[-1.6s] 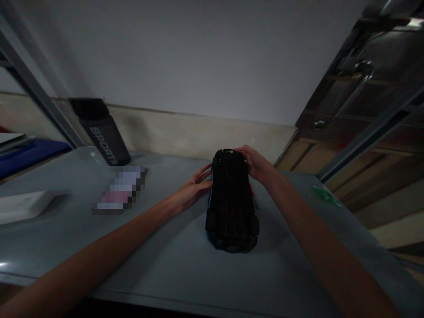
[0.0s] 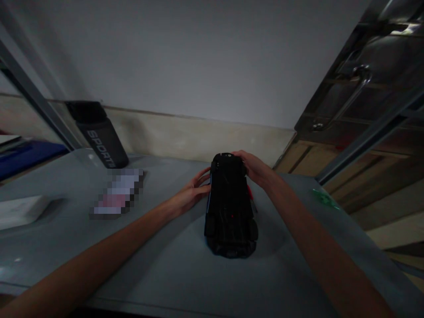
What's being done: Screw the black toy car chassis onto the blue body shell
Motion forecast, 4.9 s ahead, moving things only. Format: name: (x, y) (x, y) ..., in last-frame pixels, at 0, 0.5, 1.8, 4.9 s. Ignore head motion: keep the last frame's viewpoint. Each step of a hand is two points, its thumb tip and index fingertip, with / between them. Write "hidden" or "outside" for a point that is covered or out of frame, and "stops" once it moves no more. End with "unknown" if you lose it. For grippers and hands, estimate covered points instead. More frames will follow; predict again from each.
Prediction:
black toy car chassis: (230, 205) (230, 205) (232, 207) (276, 207)
right hand: (231, 156)/(230, 159) (231, 156)/(229, 158) (209, 198)/(203, 167) (282, 185)/(275, 201)

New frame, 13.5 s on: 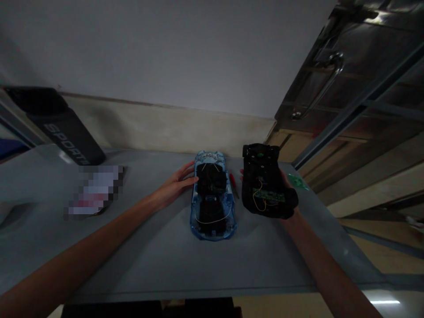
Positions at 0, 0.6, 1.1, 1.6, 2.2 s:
black toy car chassis: (265, 180) (279, 182) (277, 186) (241, 180) (217, 192)
right hand: (275, 164)/(253, 167) (293, 166)/(263, 164) (294, 168)/(264, 165) (236, 153)/(241, 144) (192, 173)/(211, 164)

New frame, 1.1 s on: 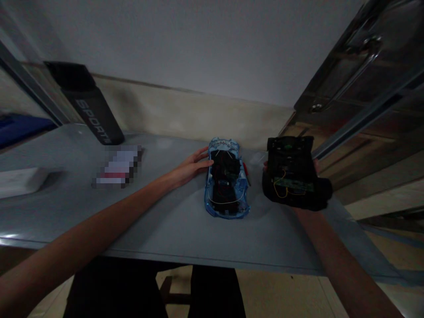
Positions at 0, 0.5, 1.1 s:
black toy car chassis: (293, 174) (257, 164) (230, 177)
right hand: (314, 156)/(280, 153) (257, 134)/(258, 130) (207, 156)/(225, 151)

